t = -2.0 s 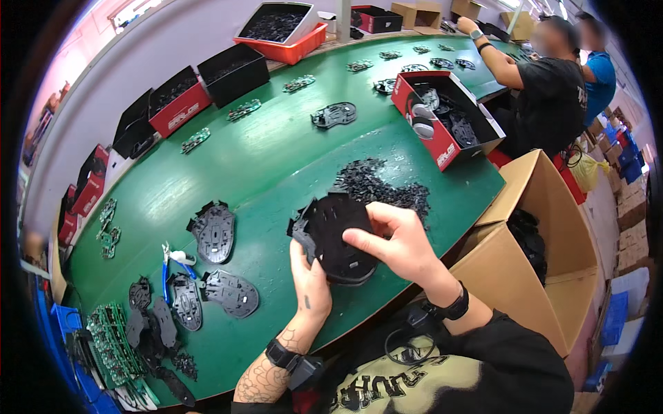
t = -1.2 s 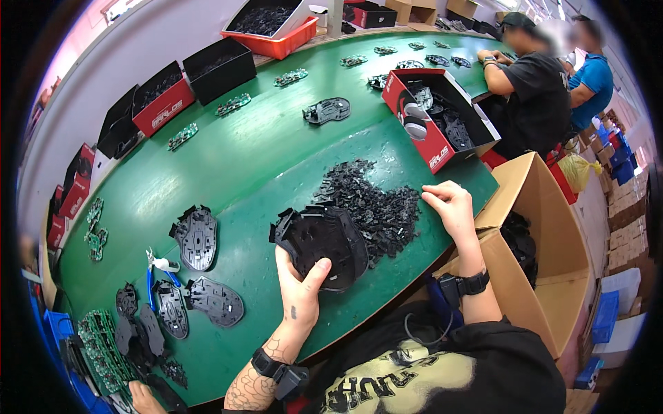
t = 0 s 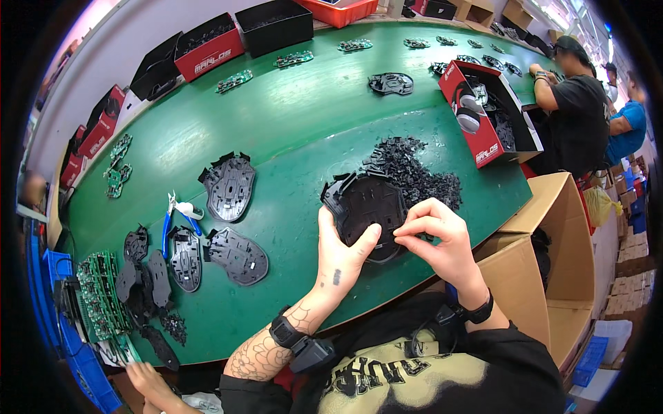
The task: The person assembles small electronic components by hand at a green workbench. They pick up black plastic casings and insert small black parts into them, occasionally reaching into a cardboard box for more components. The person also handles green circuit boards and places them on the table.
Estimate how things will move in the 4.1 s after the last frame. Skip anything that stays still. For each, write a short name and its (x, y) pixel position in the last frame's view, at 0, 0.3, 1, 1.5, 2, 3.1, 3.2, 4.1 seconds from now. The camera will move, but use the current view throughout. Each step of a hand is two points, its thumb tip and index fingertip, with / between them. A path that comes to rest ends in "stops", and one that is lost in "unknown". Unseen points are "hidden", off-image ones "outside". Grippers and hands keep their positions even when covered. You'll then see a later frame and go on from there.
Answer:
stack of black plastic casings: (365, 213) (365, 214) (371, 214) (415, 188) (503, 119) stops
black plastic mouse base: (229, 187) (229, 187) (229, 187) (229, 187) (229, 187) (258, 200) (262, 202) (365, 216)
left hand: (380, 226)/(351, 197) (378, 226)/(351, 195) (364, 224)/(346, 194) (355, 227)/(332, 185) (352, 217)/(345, 190) (388, 259)/(395, 240) (391, 259)/(399, 240) (363, 224)/(363, 204)
right hand: (402, 241)/(402, 232) (401, 239)/(404, 232) (387, 240)/(405, 164) (401, 203)/(408, 143) (501, 122)/(508, 102) (265, 229)/(231, 208) (276, 230)/(241, 211) (457, 186)/(456, 176)

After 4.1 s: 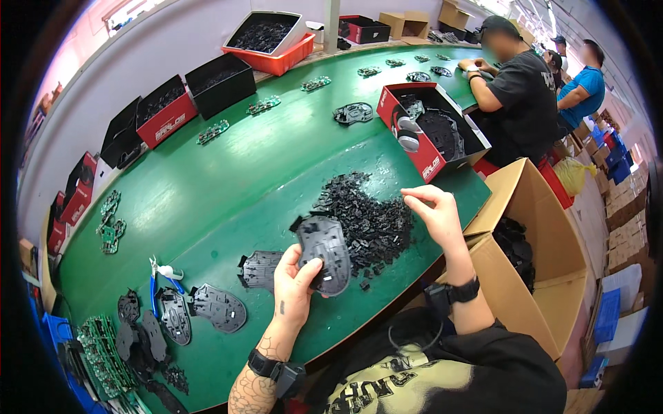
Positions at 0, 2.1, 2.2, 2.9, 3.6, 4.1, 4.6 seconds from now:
black plastic mouse base: (323, 254) (322, 249) (322, 250) (313, 248) (310, 275) hidden hidden
black plastic mouse base: (262, 270) (262, 270) (262, 270) (262, 270) (262, 250) (315, 248) (307, 252)
left hand: (320, 262)/(318, 243) (324, 260)/(312, 244) (324, 260)/(311, 243) (316, 259)/(301, 245) (310, 287)/(291, 256) (293, 259)/(291, 242) (311, 261)/(298, 239)
right hand: (405, 206)/(403, 197) (349, 267)/(346, 261) (349, 267)/(346, 261) (334, 263)/(339, 254) (290, 256)/(282, 233) (322, 284)/(332, 236) (369, 235)/(375, 205)

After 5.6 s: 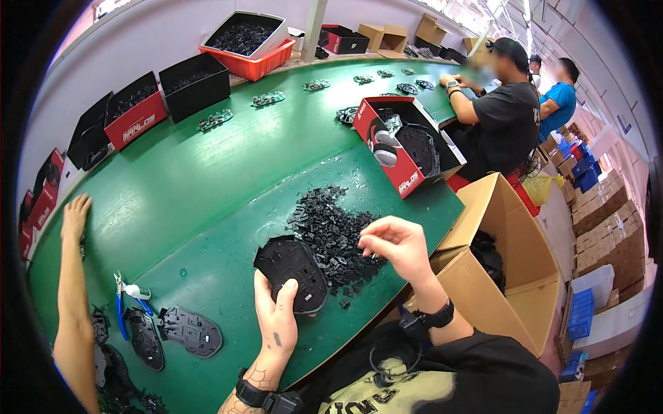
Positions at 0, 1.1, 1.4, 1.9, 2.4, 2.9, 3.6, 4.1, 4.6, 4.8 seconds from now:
black plastic mouse base: (291, 273) (294, 274) (294, 276) (303, 269) (304, 270) (305, 256) (289, 256) (288, 252) hidden hidden
black plastic mouse base: (191, 331) (191, 331) (191, 331) (191, 331) (191, 331) (191, 331) (213, 340) (206, 318) (298, 278) (286, 274)
left hand: (290, 280)/(281, 258) (292, 281)/(282, 261) (295, 280)/(287, 263) (303, 276)/(292, 265) (307, 278)/(294, 266) (301, 268)/(289, 258) (294, 266)/(273, 250) (286, 274)/(256, 254) (303, 285)/(280, 251) (292, 284)/(272, 256)
right hand: (365, 239)/(363, 233) (354, 258)/(350, 255) (339, 264)/(331, 261) (340, 282)/(333, 275) (334, 285)/(331, 278) (312, 284)/(310, 276) (205, 331)/(194, 321) (201, 303)/(187, 294) (306, 266)/(300, 248) (368, 189)/(365, 181)

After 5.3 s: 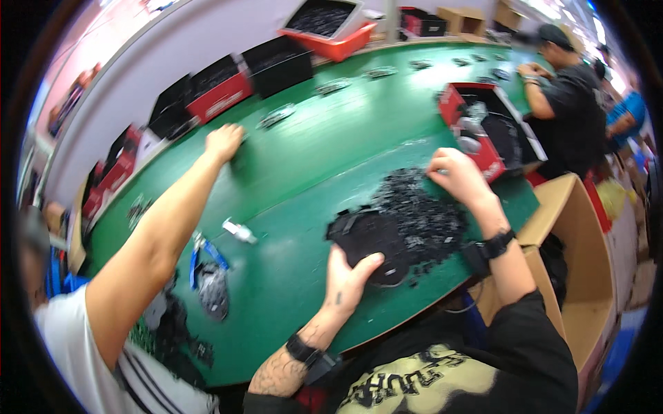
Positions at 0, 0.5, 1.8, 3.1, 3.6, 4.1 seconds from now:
black plastic mouse base: (370, 244) (373, 247) (375, 250) (369, 244) (361, 238) (352, 233)
left hand: (378, 255)/(361, 230) (384, 254)/(365, 226) (384, 258)/(364, 229) (378, 249)/(364, 230) (380, 250)/(354, 226) (335, 235)/(337, 221)
right hand: (432, 176)/(433, 171) (432, 180)/(432, 175) (418, 269)/(413, 261) (420, 288)/(420, 283) (395, 248)/(397, 239) (378, 226)/(371, 221)

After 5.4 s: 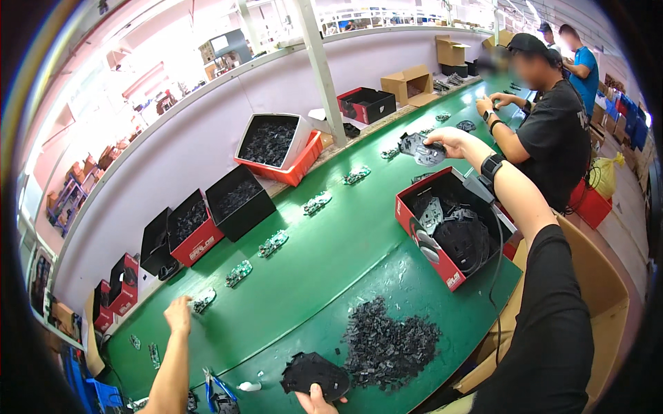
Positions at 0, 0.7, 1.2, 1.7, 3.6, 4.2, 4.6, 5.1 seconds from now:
black plastic mouse base: (315, 376) (315, 378) (322, 382) (327, 379) hidden (303, 312) (311, 309) (305, 310)
black plastic mouse base: hidden hidden hidden hidden (316, 316) (347, 235) (372, 214) (378, 204)
black plastic mouse base: (421, 148) (424, 158) (383, 191) (380, 198) (338, 232) stops
left hand: (308, 381)/(304, 367) (315, 381)/(313, 372) (319, 384)/(317, 375) (327, 387)/(319, 370) (322, 325)/(312, 310) (291, 321)/(291, 309) (296, 319)/(297, 309) (286, 321)/(294, 314)
right hand: (424, 141)/(422, 139) (428, 155)/(422, 150) (382, 187)/(377, 183) (385, 188)/(385, 184) (323, 318)/(323, 307) (346, 229)/(345, 220) (365, 209)/(372, 203) (349, 351)/(342, 348)

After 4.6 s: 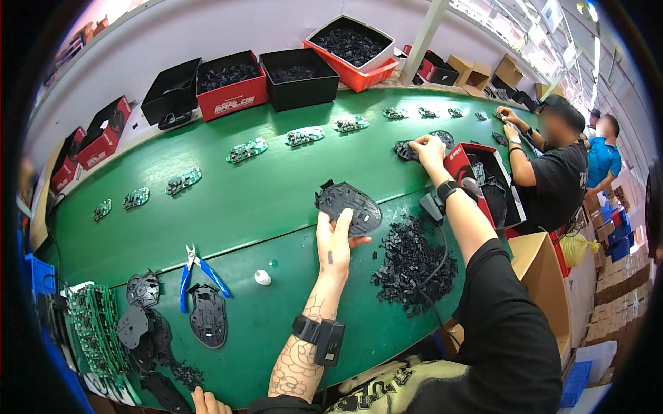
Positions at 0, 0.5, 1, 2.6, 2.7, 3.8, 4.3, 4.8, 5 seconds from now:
black plastic mouse base: (349, 207) (344, 206) (345, 208) (382, 149) stops
left hand: (346, 209)/(344, 200) (332, 207)/(340, 204) (345, 211)/(341, 199) (362, 213)/(354, 197) (363, 213)/(355, 197) (369, 211)/(372, 200) (368, 222)/(370, 210) (342, 233)/(346, 225) (347, 241)/(351, 235)
right hand: (411, 144)/(418, 142) (386, 260)/(379, 256) (388, 257)/(385, 251) (384, 142)/(384, 136) (384, 143)/(384, 137) (472, 278)/(469, 265) (522, 297)/(531, 286) (518, 296)/(521, 287) (504, 298)/(519, 296)

